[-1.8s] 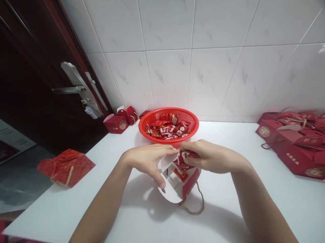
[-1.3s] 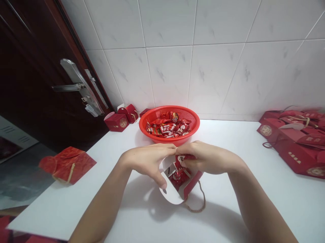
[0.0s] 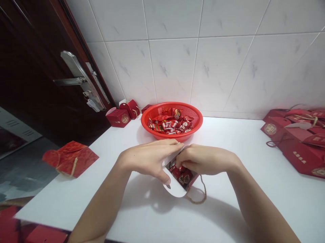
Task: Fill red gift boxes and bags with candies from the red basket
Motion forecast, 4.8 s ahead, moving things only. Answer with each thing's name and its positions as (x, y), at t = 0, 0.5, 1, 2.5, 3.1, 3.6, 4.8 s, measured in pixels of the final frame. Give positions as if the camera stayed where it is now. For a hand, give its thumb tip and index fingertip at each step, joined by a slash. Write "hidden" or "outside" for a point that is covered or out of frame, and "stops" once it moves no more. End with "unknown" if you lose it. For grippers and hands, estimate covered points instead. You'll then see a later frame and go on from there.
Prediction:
red gift box with rope handles: (181, 176) (184, 181) (182, 175) (183, 173) (185, 169) (192, 171) (188, 178)
left hand: (173, 184)/(187, 149) (176, 192)/(193, 158) (173, 187)/(188, 156) (183, 166)/(185, 156) (186, 165)/(177, 154) (191, 164)/(183, 152) (175, 180)/(173, 161)
right hand: (189, 165)/(183, 177) (197, 190)/(200, 193) (193, 182)/(196, 185) (200, 163)/(194, 159) (204, 159)/(199, 157) (206, 153)/(202, 146) (193, 168)/(185, 168)

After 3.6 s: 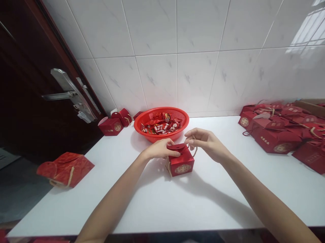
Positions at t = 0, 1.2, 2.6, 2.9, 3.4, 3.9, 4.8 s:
red gift box with rope handles: (181, 161) (180, 169) (182, 157) (185, 161) (186, 160) (193, 161) outside
left hand: (180, 156)/(174, 148) (168, 173)/(166, 158) (188, 133)/(188, 123) (186, 151)/(181, 134) (183, 161)/(186, 147) (193, 156)/(189, 150) (181, 157)/(180, 154)
right hand: (188, 142)/(186, 138) (182, 159)/(175, 159) (177, 132)/(176, 126) (180, 130)/(180, 123) (181, 146)/(178, 136) (188, 137)/(182, 130) (312, 138)/(308, 140)

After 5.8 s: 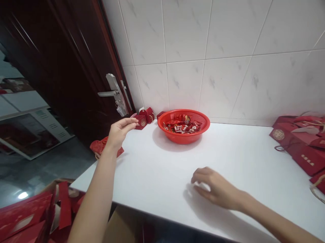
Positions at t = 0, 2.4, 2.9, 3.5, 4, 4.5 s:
red paper gift bag with gold characters: hidden hidden hidden (131, 161) (189, 156) (191, 154)
right hand: (197, 185)/(193, 186) (176, 224)/(177, 219) (174, 230)/(175, 215) (179, 189)/(177, 174) (188, 171)/(196, 142) (193, 160)/(192, 146)

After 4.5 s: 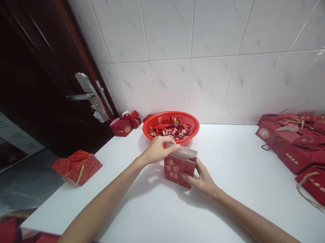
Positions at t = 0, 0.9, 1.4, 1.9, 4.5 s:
red paper gift bag with gold characters: (180, 167) (175, 161) (175, 157) (175, 156) hidden
left hand: (180, 146)/(177, 151) (169, 120)/(169, 123) (169, 130)/(171, 128) (172, 128)/(169, 128) (186, 128)/(185, 126)

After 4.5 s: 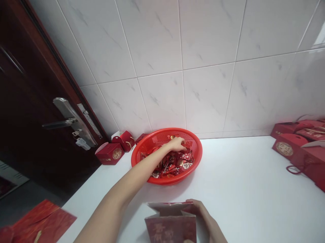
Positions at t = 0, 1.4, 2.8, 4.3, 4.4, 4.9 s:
handful of red and yellow wrapped candies: hidden (172, 142) (178, 139) (178, 140) (176, 140) (176, 142)
left hand: (187, 150)/(186, 146) (171, 134)/(173, 137) (154, 172)/(161, 151) (153, 147)/(157, 148) (152, 147)/(155, 148) (148, 170)/(154, 163)

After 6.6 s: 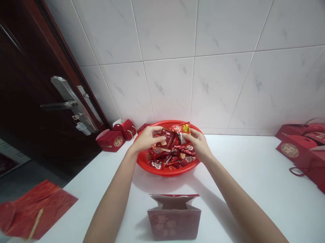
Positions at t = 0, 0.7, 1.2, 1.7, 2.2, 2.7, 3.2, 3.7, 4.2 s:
left hand: (169, 139)/(169, 136) (169, 133)/(170, 128) (166, 166)/(176, 151) (162, 157)/(170, 156) (166, 162)/(171, 156) (168, 152)/(168, 157) (169, 131)/(170, 132) (171, 131)/(169, 131) (172, 133)/(171, 128)

